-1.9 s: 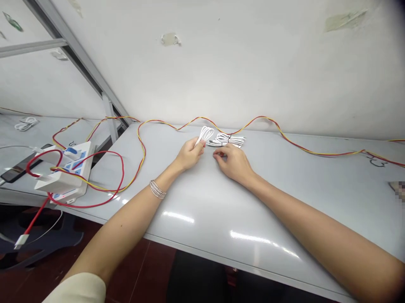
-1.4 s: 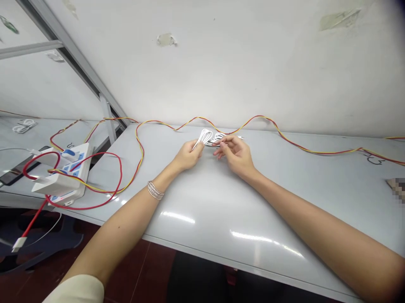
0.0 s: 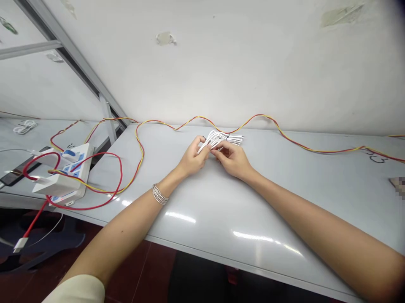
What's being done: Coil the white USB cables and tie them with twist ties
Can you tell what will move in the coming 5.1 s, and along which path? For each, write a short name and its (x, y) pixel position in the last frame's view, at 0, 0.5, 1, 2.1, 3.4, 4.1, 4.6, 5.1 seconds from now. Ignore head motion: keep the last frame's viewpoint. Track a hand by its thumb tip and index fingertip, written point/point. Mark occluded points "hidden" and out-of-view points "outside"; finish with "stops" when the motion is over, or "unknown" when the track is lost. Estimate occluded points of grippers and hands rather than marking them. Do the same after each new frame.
white USB cable: (208, 143) (207, 143) (211, 145) (215, 147) (212, 153) (216, 161) (217, 167) (218, 170)
black twist tie: (211, 149) (211, 149) hidden hidden (211, 158) (212, 165) (211, 170) (212, 173)
left hand: (217, 145)/(205, 146) (211, 146)/(203, 147) (210, 151)/(208, 152) (218, 151)/(211, 150) (211, 155)/(209, 155) (220, 163)/(212, 161) (220, 168)/(213, 164) (223, 171)/(215, 168)
right hand: (211, 151)/(212, 153) (212, 152)/(212, 153) (210, 151)/(212, 152) (213, 147)/(214, 155) (214, 147)/(214, 147) (219, 151)/(219, 155) (220, 161)/(218, 161) (222, 164)/(221, 164)

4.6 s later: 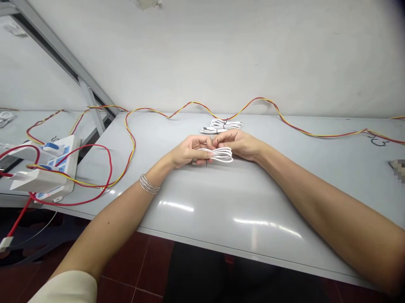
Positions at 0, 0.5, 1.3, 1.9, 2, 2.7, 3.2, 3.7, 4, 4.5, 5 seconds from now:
white USB cable: (213, 155) (215, 158) (211, 151) (212, 156) (208, 161) (208, 159) (210, 133) (208, 131) (204, 129) (206, 132) (207, 132)
black twist tie: (207, 159) (208, 162) (209, 155) (202, 160) (198, 161) (200, 161) (210, 138) (208, 134) stops
left hand: (216, 156)/(209, 152) (220, 160)/(211, 156) (213, 152)/(208, 151) (212, 158)/(205, 154) (204, 161)/(201, 157) (211, 162)/(207, 158) (205, 147)/(208, 146) (206, 136)/(205, 136) (206, 133)/(202, 134) (209, 135)/(201, 138) (207, 136)/(201, 139)
right hand: (217, 148)/(214, 149) (218, 152)/(218, 152) (212, 141)/(215, 143) (213, 146)/(213, 145) (214, 148)/(211, 152) (217, 148)/(215, 157) (217, 139)/(219, 146) (206, 138)/(212, 140) (208, 134)/(207, 134) (215, 135)/(208, 135) (218, 136)/(208, 136)

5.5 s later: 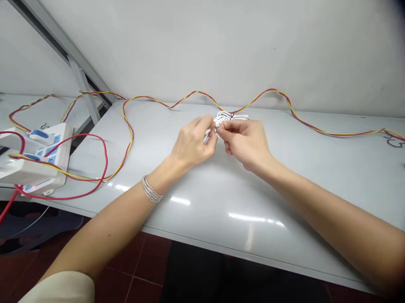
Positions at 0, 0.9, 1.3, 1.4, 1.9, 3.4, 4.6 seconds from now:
right hand: (221, 132)/(221, 137) (224, 128)/(217, 129) (227, 130)/(217, 133) (225, 131)/(217, 135) (219, 138)/(221, 135) (217, 139)/(218, 135) (212, 135)/(221, 137)

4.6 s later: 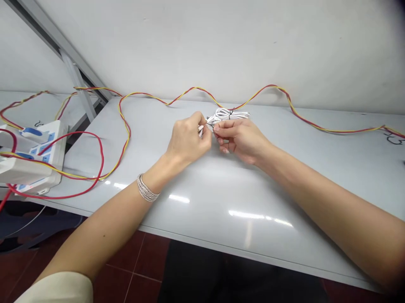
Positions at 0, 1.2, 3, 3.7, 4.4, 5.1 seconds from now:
white USB cable: (211, 123) (212, 122) (210, 134) (213, 132) (213, 124) (213, 131)
black twist tie: (211, 126) (213, 121) hidden hidden hidden (217, 135)
left hand: (205, 129)/(204, 130) (217, 121)/(208, 123) (218, 129)/(212, 132) (217, 130)/(214, 131) (219, 132)/(216, 121) (210, 133)/(217, 140)
right hand: (210, 132)/(219, 134) (213, 125)/(228, 109) unknown

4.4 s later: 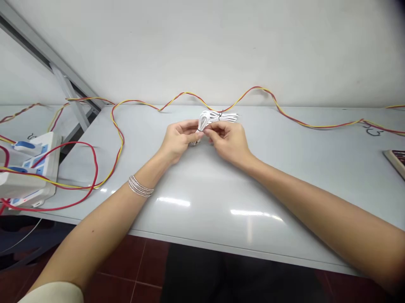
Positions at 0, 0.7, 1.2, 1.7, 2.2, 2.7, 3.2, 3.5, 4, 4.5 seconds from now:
white USB cable: (202, 127) (202, 134) (200, 127) (181, 121) (179, 121) hidden hidden hidden hidden hidden
white USB cable: hidden (215, 126) (213, 125) (211, 124) (212, 122) (202, 121) (198, 124) (202, 123) stops
black twist tie: hidden (205, 138) (204, 127) (183, 120) (179, 120) hidden hidden hidden (186, 117) (186, 117)
black twist tie: hidden (212, 127) (212, 126) (212, 125) (213, 124) (204, 125) (199, 128) (203, 127) stops
left hand: (208, 135)/(205, 124) (199, 136)/(206, 143) (201, 133)/(192, 121) (179, 126)/(180, 113) (176, 126)/(173, 116) (197, 128)/(195, 125) (202, 129)/(199, 131) (204, 130)/(199, 117) (200, 126)/(197, 126) (202, 125)/(197, 125)
right hand: (206, 131)/(203, 133) (207, 142)/(206, 135) (208, 124)/(212, 130) (217, 130)/(215, 124) (223, 128)/(217, 121) (205, 130)/(207, 127) (198, 134)/(202, 137) (198, 135)/(206, 139) (197, 135)/(209, 137) (199, 131)/(208, 137)

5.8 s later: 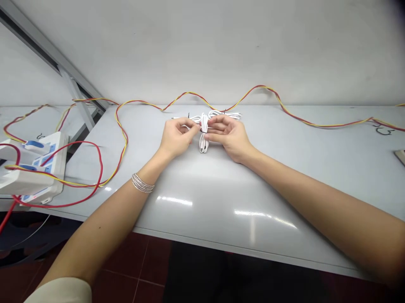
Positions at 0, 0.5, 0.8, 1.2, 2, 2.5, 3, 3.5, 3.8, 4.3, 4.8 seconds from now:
white USB cable: (204, 133) (203, 133) (200, 132) (203, 129) (207, 136) (207, 138) (203, 144) (199, 149) stops
left hand: (203, 127)/(198, 132) (204, 123)/(198, 132) (201, 122)/(197, 130) (205, 123)/(200, 130) (205, 128)/(201, 134) (209, 128)/(203, 134) (205, 126)/(201, 132) (201, 123)/(197, 130) (204, 122)/(199, 127) (208, 122)/(202, 126) (203, 118)/(197, 125)
right hand: (204, 136)/(211, 124) (202, 140)/(206, 119) (203, 135)/(204, 135) (203, 142)/(210, 121) (208, 127)/(207, 116) (207, 128)/(207, 124) unknown

